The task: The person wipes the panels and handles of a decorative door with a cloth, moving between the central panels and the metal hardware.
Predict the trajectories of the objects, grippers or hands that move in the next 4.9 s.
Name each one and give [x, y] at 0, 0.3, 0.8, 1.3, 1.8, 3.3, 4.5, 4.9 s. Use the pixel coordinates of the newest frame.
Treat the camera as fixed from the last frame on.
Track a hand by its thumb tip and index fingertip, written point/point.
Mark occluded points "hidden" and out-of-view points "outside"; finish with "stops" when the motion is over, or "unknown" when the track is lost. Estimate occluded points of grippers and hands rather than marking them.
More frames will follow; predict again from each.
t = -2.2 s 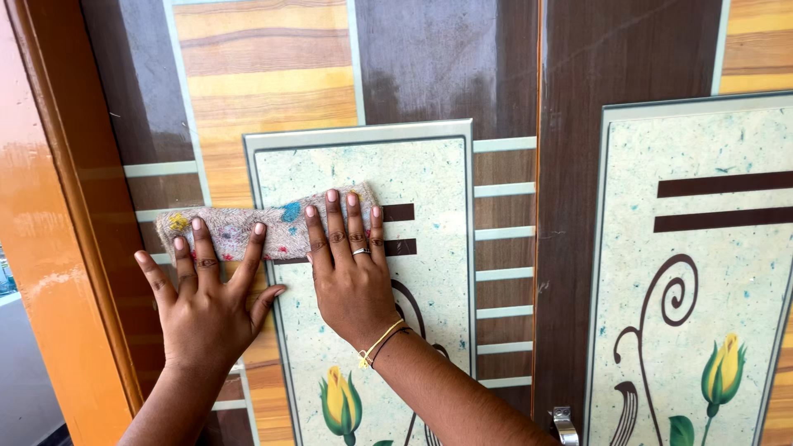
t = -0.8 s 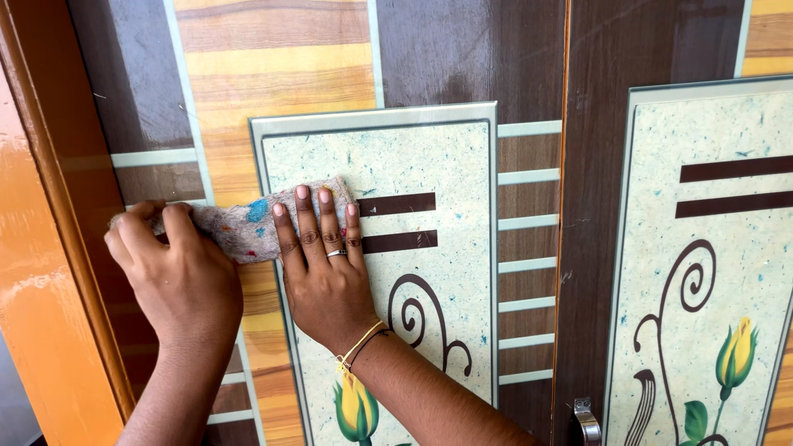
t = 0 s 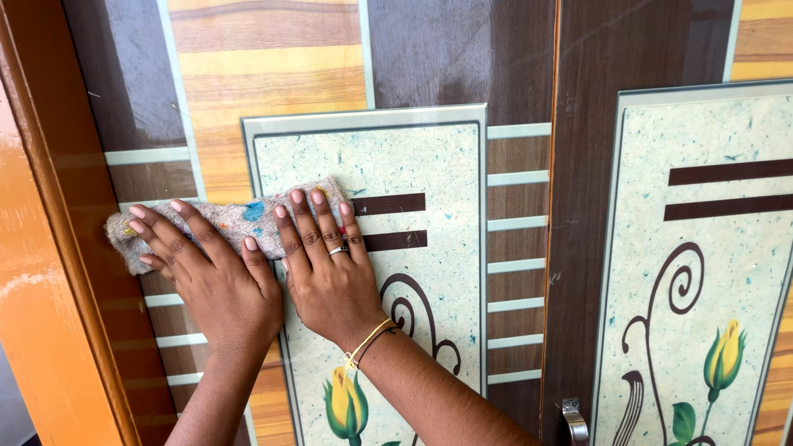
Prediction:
folded beige cloth with colorful spots: [230, 228] [257, 228] [349, 228] [432, 225] [495, 226] [540, 221] [546, 219] [583, 216]
left hand: [245, 235]/[174, 201] [272, 236]/[203, 203] [366, 235]/[301, 202] [449, 234]/[387, 205] [510, 232]/[452, 207] [559, 228]/[502, 201] [557, 229]/[506, 201] [596, 225]/[548, 198]
right hand: [285, 258]/[281, 207] [317, 257]/[308, 210] [408, 253]/[397, 209] [505, 242]/[475, 207] [562, 237]/[538, 207] [590, 218]/[592, 201] [590, 222]/[586, 195] [631, 219]/[625, 194]

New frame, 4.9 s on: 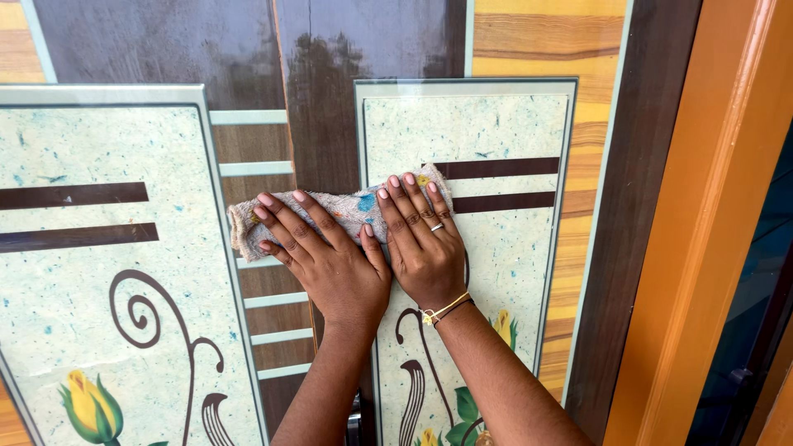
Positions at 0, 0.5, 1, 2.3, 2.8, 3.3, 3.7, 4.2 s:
folded beige cloth with colorful spots: [339, 214] [419, 206] [506, 196] [574, 183] [530, 171] [424, 198] [354, 216] [282, 231]
left hand: [361, 223]/[295, 194] [438, 214]/[381, 183] [523, 204]/[474, 174] [593, 195]/[544, 157] [551, 188]/[495, 146] [444, 210]/[379, 171] [375, 230]/[302, 193] [306, 245]/[223, 206]
right hand: [390, 218]/[381, 193] [468, 207]/[460, 182] [550, 196]/[546, 172] [615, 188]/[634, 156] [579, 175]/[591, 141] [460, 213]/[478, 173] [392, 232]/[404, 191] [320, 247]/[334, 204]

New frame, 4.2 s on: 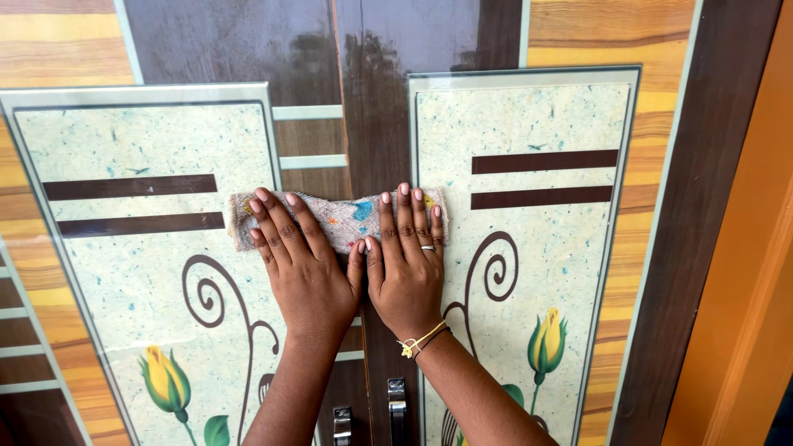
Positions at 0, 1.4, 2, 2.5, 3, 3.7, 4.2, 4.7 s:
folded beige cloth with colorful spots: [338, 221] [84, 272] [35, 275] [32, 277] [36, 279] [102, 276] [167, 271] [223, 265]
left hand: [359, 235]/[285, 196] [119, 287]/[16, 254] [62, 294]/outside [60, 292]/outside [78, 287]/outside [139, 282]/[28, 262] [197, 277]/[92, 259] [251, 276]/[154, 257]
right hand: [373, 237]/[387, 195] [127, 295]/[121, 248] [78, 304]/[26, 269] [83, 302]/[28, 267] [88, 307]/[71, 253] [163, 293]/[138, 248] [221, 285]/[198, 240] [276, 278]/[255, 239]

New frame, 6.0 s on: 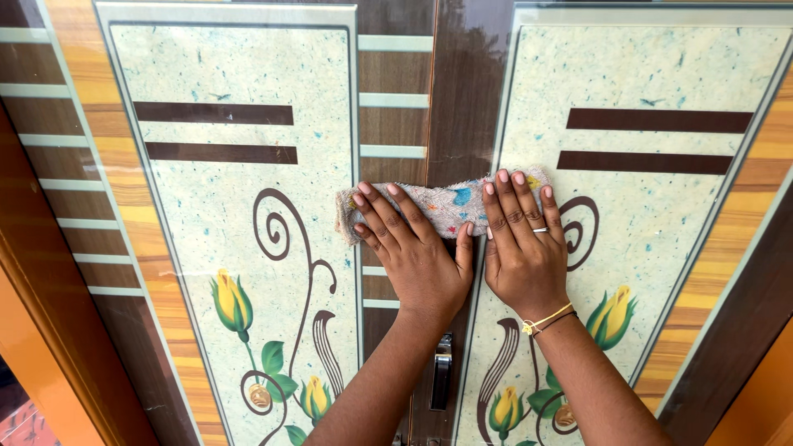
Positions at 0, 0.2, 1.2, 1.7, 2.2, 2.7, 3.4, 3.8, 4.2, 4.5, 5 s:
folded beige cloth with colorful spots: [444, 208] [462, 210] [598, 219] [687, 225] [733, 227] [731, 233] [730, 235] [694, 235] [639, 239] [593, 244] [522, 250]
left hand: [465, 223]/[387, 188] [483, 224]/[409, 191] [622, 234]/[548, 203] [711, 241]/[639, 207] [754, 242]/[675, 208] [732, 249]/[676, 209] [706, 266]/[664, 211] [669, 263]/[626, 213] [612, 265]/[568, 218] [566, 267]/[522, 223] [497, 272]/[452, 229]
right hand: [495, 225]/[489, 184] [515, 228]/[509, 187] [648, 235]/[645, 195] [738, 240]/[743, 198] outside [760, 240]/outside [745, 239]/outside [687, 233]/[788, 208] [636, 237]/[731, 214] [597, 243]/[683, 223] [529, 248]/[605, 227]

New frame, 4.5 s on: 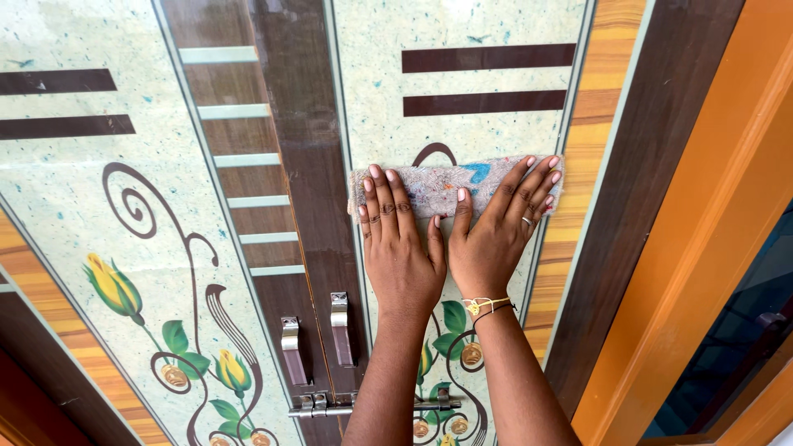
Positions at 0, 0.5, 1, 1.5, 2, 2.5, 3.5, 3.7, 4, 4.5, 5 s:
folded beige cloth with colorful spots: [456, 188] [390, 201] [330, 212] [290, 220] [289, 221] [291, 220] [157, 236] [112, 239] [50, 247] outside [2, 255]
left hand: [432, 213]/[385, 174] [368, 225]/[320, 187] [310, 235]/[257, 198] [268, 247]/[215, 207] [270, 245]/[214, 207] [267, 249]/[219, 209] [134, 262]/[87, 219] [92, 265]/[40, 223] [29, 271]/outside outside outside
right hand: [464, 187]/[534, 159] [401, 198]/[464, 170] [340, 209]/[400, 181] [304, 219]/[360, 190] [301, 223]/[357, 191] [300, 222]/[354, 191] [169, 237]/[220, 212] [125, 241]/[174, 215] [65, 249]/[113, 221] [11, 260]/[61, 227] [19, 268]/[70, 229]

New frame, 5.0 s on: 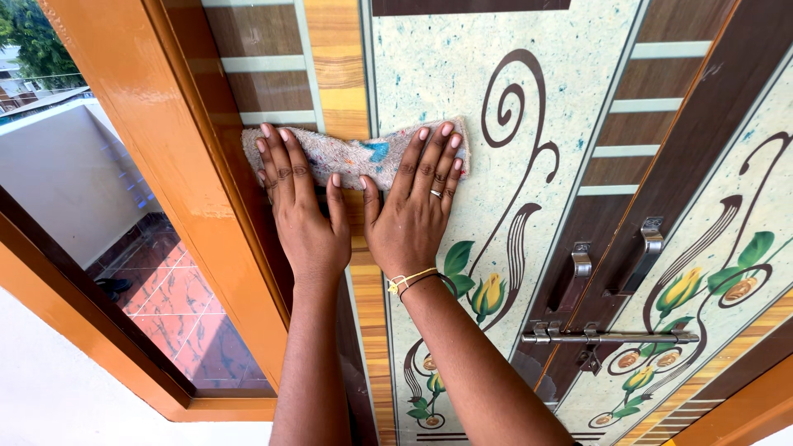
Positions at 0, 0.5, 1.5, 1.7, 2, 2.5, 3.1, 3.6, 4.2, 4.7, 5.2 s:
folded beige cloth with colorful spots: [356, 159] [369, 160] [507, 158] [538, 159] [562, 165] [589, 165] [647, 167] [704, 167] outside outside outside
left hand: [333, 173]/[282, 130] [375, 164]/[291, 140] [514, 160]/[437, 141] [545, 163]/[472, 141] [571, 166]/[502, 145] [595, 169]/[528, 149] [654, 170]/[587, 154] [717, 172]/[648, 153] outside/[758, 143] outside outside
right hand: [365, 174]/[428, 131] [385, 174]/[441, 128] [525, 173]/[589, 124] [553, 177]/[621, 131] [575, 181]/[640, 136] [600, 181]/[663, 134] [654, 182]/[726, 133] [705, 182]/[791, 134] outside outside outside

